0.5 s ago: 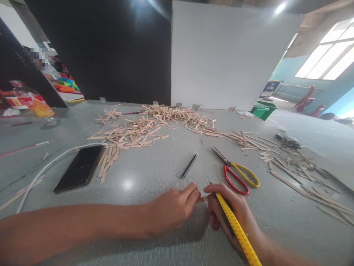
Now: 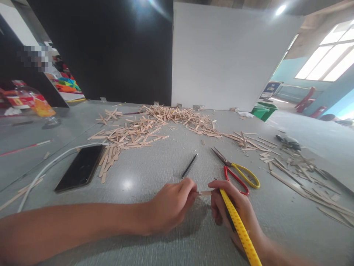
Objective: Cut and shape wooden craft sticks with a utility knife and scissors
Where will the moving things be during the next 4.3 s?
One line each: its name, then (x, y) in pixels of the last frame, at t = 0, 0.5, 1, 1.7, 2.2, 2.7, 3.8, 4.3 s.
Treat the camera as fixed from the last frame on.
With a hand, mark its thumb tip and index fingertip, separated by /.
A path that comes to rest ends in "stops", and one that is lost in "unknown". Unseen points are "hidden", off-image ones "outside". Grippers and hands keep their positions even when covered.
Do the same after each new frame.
notched wooden craft stick: (204, 194) (197, 211) (192, 192) (201, 182) (196, 191) (196, 193) (204, 225) (207, 233)
left hand: (196, 193)/(195, 196) (199, 207)/(209, 206) (196, 185)/(203, 188) (194, 186)/(210, 189) (183, 193)/(210, 185) (184, 195)/(214, 188) (204, 222)/(208, 231) (197, 223)/(209, 233)
right hand: (212, 198)/(208, 189) (213, 194)/(208, 190) (212, 191)/(206, 186) (209, 190)/(205, 192) (209, 191)/(205, 192) (209, 192)/(205, 192) (209, 206)/(210, 199) (203, 208)/(205, 205)

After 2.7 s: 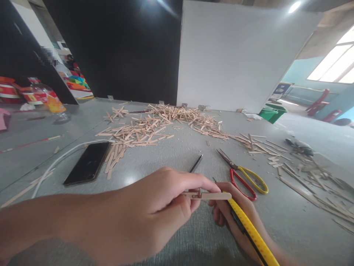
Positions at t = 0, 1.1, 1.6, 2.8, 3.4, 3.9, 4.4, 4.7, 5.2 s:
yellow and black utility knife: (250, 229) (251, 234) (241, 235) (265, 232) (260, 233) (258, 232) (255, 236) stops
notched wooden craft stick: (206, 196) (211, 229) (213, 238) (202, 188) stops
left hand: (193, 198)/(226, 192) (210, 226)/(215, 236) (203, 226)/(215, 237) (210, 195)/(205, 192) (212, 202)/(203, 198) (210, 202)/(206, 197) (209, 203)/(207, 199) (209, 203)/(207, 200) (209, 199)/(206, 197)
right hand: (217, 195)/(211, 194) (216, 209)/(217, 202) (210, 211)/(212, 208) (220, 201)/(215, 195) (217, 204)/(210, 199) (215, 203)/(209, 197) (213, 206)/(211, 206) (213, 204)/(210, 205) (217, 206)/(213, 202)

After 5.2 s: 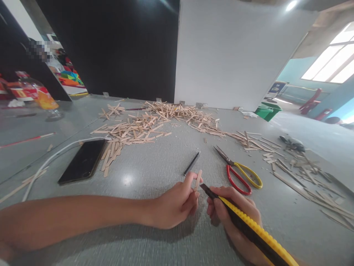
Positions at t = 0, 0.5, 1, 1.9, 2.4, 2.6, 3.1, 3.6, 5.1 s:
yellow and black utility knife: (251, 228) (246, 227) (243, 229) (239, 232) (264, 221) (260, 218) (247, 223) (245, 226) (240, 225)
notched wooden craft stick: (197, 183) (198, 184) (197, 184) (197, 183) (200, 181) (211, 191) (209, 196) (207, 199) (205, 199)
left hand: (206, 194)/(202, 192) (203, 195)/(203, 189) (203, 198)/(204, 192) (205, 192)/(204, 186) (207, 187)/(200, 187) (206, 193)/(204, 203) (204, 193)/(207, 197) (203, 194)/(204, 200) (191, 203)/(200, 205)
right hand: (213, 200)/(210, 197) (211, 202)/(207, 196) (209, 199)/(206, 197) (203, 207)/(199, 204) (224, 189)/(214, 182) (224, 184)/(215, 176) (213, 188)/(207, 182) (211, 191)/(203, 187) (209, 192)/(200, 191)

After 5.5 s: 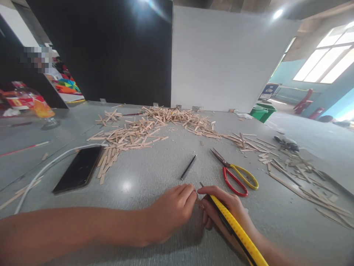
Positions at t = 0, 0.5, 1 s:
notched wooden craft stick: (199, 203) (200, 201) (196, 190)
left hand: (180, 208)/(193, 203) (185, 201)/(194, 206) (199, 193)/(195, 182)
right hand: (202, 199)/(196, 197) (204, 195)/(196, 193) (206, 195)/(202, 188)

